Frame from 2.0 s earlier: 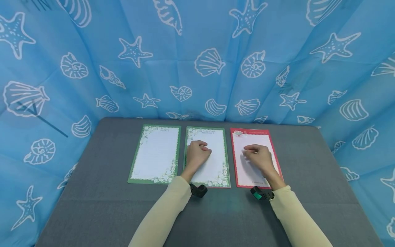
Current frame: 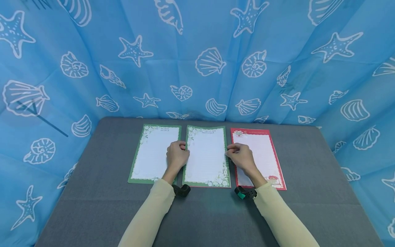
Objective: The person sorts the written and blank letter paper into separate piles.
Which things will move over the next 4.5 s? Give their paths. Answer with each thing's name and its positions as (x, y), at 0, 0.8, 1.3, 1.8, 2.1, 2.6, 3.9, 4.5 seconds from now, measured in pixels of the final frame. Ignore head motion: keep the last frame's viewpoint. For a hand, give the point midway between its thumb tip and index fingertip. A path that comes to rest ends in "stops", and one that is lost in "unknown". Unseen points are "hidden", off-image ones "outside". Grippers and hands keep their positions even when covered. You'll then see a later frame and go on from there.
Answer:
green-bordered letter paper: (206, 156) (207, 154) (207, 153) (207, 153) (207, 153) (203, 151) (180, 149) (171, 148)
left hand: (190, 146) (192, 146) (192, 146) (192, 146) (191, 147) (187, 146) (164, 142) (154, 142)
right hand: (231, 151) (231, 149) (232, 148) (231, 148) (231, 148) (228, 147) (205, 145) (195, 145)

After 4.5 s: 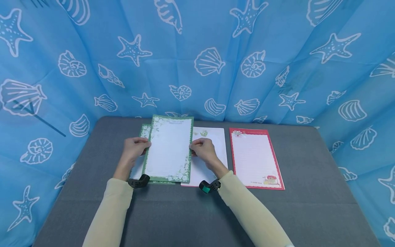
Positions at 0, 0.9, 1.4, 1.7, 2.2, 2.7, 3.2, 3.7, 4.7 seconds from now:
green-bordered letter paper: (170, 148) (160, 150) (158, 150) (156, 151) stops
left hand: (153, 142) (145, 143) (143, 144) (141, 144) (140, 145) (140, 146) (140, 147) (139, 148) (162, 146)
right hand: (194, 145) (185, 147) (182, 148) (180, 148) (179, 149) (179, 148) (180, 150) (180, 150) (191, 148)

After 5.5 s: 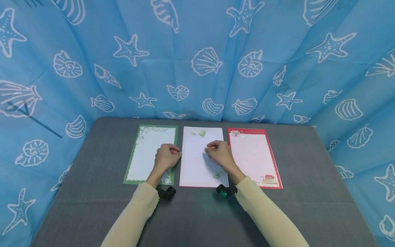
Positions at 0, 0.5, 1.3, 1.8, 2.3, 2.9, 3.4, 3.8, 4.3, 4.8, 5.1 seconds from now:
white letter paper with leaf motifs: (203, 156) (203, 156) (203, 156) (204, 156) (203, 156) (207, 153) (221, 153) (232, 152) (243, 153) (249, 153) (251, 153)
left hand: (184, 151) (187, 151) (187, 149) (187, 148) (187, 147) (191, 144) (203, 144) (214, 143) (225, 144) (231, 146) (233, 147)
right hand: (210, 148) (224, 151) (228, 151) (228, 151) (227, 150) (231, 147) (246, 147) (256, 147) (266, 147) (273, 146) (276, 146)

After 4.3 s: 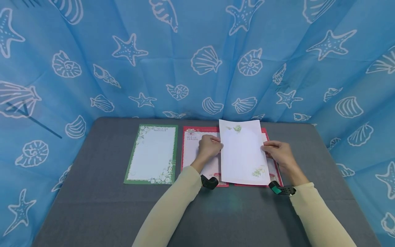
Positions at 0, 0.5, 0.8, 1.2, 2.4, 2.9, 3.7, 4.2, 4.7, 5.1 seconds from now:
white letter paper with leaf motifs: (243, 152) (249, 151) (251, 152) (254, 153) stops
left hand: (225, 143) (231, 145) (233, 146) (236, 147) (235, 149) (234, 147) (212, 145) (197, 144) (189, 146) (188, 147)
right hand: (267, 145) (273, 145) (276, 145) (277, 146) (278, 150) (275, 148) (250, 147) (232, 149) (228, 149) (227, 149)

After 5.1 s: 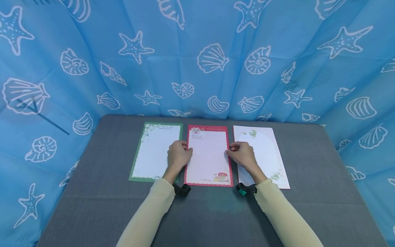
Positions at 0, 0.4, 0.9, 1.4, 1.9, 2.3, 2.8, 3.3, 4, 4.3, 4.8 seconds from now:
red-bordered letter paper with handwriting: (208, 155) (208, 155) (208, 154) (208, 153) (208, 153) (208, 151) (201, 150) (188, 149) (172, 149) (168, 148) (162, 149)
left hand: (193, 146) (193, 146) (192, 144) (192, 145) (193, 146) (192, 144) (185, 142) (171, 142) (156, 143) (152, 142) (147, 142)
right hand: (232, 149) (232, 149) (233, 148) (232, 148) (232, 149) (233, 146) (227, 144) (213, 143) (197, 144) (193, 144) (188, 145)

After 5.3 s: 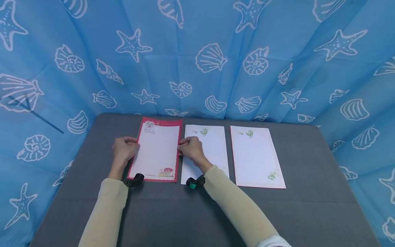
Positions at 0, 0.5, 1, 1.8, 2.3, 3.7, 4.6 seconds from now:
left hand: (140, 143) (138, 144) (138, 144) (166, 142) (188, 145) stops
right hand: (182, 146) (180, 146) (181, 146) (196, 145) (210, 146) (228, 149) (228, 148)

